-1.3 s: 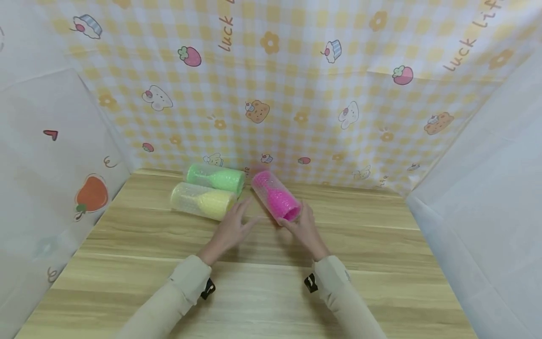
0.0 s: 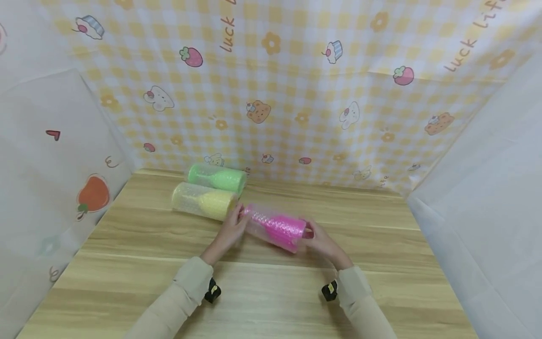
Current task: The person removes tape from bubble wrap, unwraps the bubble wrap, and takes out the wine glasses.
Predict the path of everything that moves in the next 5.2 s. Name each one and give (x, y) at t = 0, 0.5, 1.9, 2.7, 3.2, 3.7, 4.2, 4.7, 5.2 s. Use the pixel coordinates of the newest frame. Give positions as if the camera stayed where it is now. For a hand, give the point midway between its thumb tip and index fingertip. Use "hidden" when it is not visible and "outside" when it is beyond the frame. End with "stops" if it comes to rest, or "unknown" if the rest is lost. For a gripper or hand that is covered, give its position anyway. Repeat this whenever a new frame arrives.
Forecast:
pink plastic wine glass: (275, 228) (274, 239) (267, 266) (264, 282) (271, 281) (269, 281) (275, 281) (281, 282) (285, 282)
clear bubble wrap sheet: (273, 228) (272, 239) (265, 269) (264, 286) (270, 285) (269, 286) (275, 286) (281, 287) (284, 287)
left hand: (242, 207) (240, 222) (249, 281) (257, 267) (271, 262) (270, 262) (280, 264) (291, 267) (295, 269)
right hand: (294, 230) (297, 237) (281, 253) (275, 277) (282, 267) (278, 268) (276, 266) (281, 270) (286, 272)

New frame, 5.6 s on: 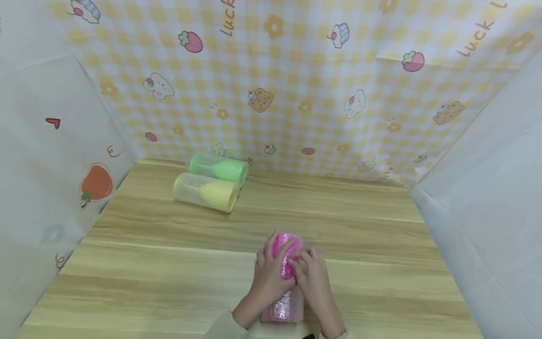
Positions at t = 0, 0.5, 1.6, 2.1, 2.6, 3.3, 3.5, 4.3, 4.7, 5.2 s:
pink plastic wine glass: (285, 273) (283, 273) (284, 272) (284, 272) (282, 272) (274, 273) (277, 273) stops
left hand: (295, 261) (293, 260) (293, 260) (294, 260) (291, 259) (277, 250) (283, 253) (293, 257) stops
right hand: (286, 262) (286, 259) (284, 260) (284, 263) (287, 259) (309, 260) (313, 255) (301, 240) stops

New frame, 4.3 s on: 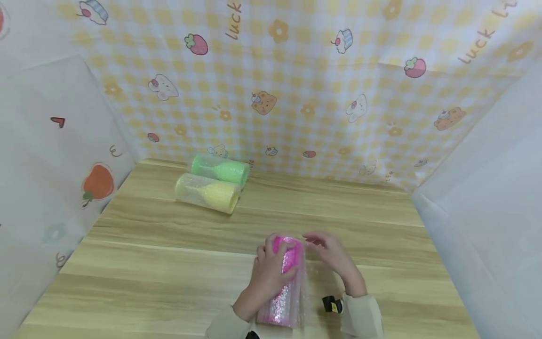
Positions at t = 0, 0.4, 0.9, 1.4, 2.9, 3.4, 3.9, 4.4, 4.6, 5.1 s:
pink plastic wine glass: (283, 277) (282, 277) (282, 276) (279, 276) (263, 274) (261, 274) (260, 273) (271, 275) stops
left hand: (294, 259) (294, 258) (293, 259) (289, 259) (260, 248) (256, 248) (255, 247) (262, 251) (261, 251) (257, 251)
right hand: (302, 242) (298, 245) (302, 245) (309, 246) (292, 237) (291, 233) (301, 229) (309, 228) (303, 241) (289, 277)

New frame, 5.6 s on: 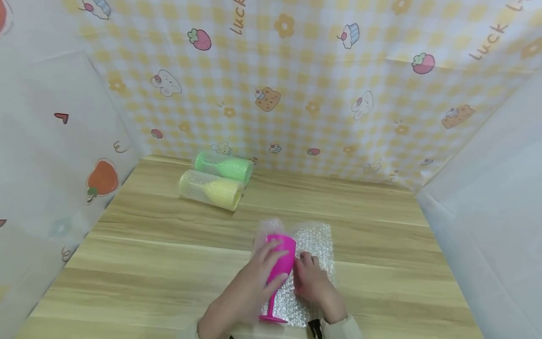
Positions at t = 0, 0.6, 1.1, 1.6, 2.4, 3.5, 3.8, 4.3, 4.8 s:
pink plastic wine glass: (278, 273) (278, 273) (278, 273) (278, 273) (280, 273) (309, 194) (309, 194) (309, 192) (308, 180)
clear bubble wrap sheet: (290, 274) (272, 271) stops
left hand: (282, 262) (243, 255) (237, 249) (232, 252) (234, 254) (234, 255) (231, 254) stops
right hand: (291, 276) (292, 277) (293, 276) (294, 274) (274, 307) (299, 207) (300, 213) (286, 225) (284, 213)

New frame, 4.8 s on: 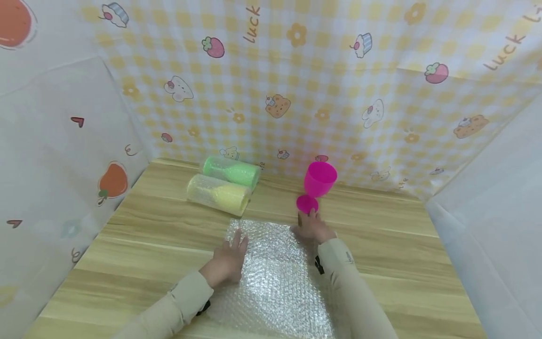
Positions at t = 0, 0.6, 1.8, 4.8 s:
clear bubble wrap sheet: (276, 277) (276, 277) (291, 276) (383, 242)
left hand: (237, 258) (235, 255) (244, 279) (188, 217)
right hand: (292, 219) (296, 210) (347, 252) (247, 243)

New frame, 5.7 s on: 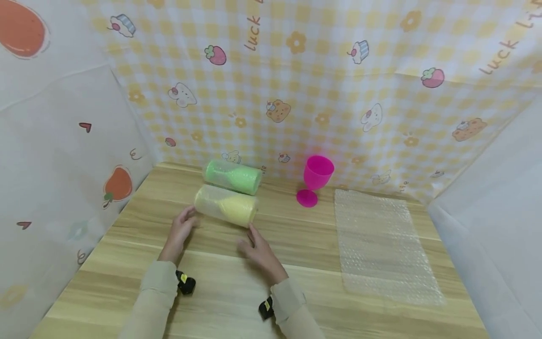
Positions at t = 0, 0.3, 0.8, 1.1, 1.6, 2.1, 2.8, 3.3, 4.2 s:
yellow wine glass in bubble wrap: (226, 206) (239, 223) (266, 259) (267, 257) (270, 263) (267, 264) (269, 275) (273, 275) (279, 280)
left hand: (191, 213) (202, 237) (224, 267) (226, 256) (234, 256) (241, 261) (247, 252) (256, 254) (262, 256)
right hand: (242, 232) (260, 239) (295, 251) (296, 258) (297, 256) (287, 248) (278, 257) (284, 262) (293, 263)

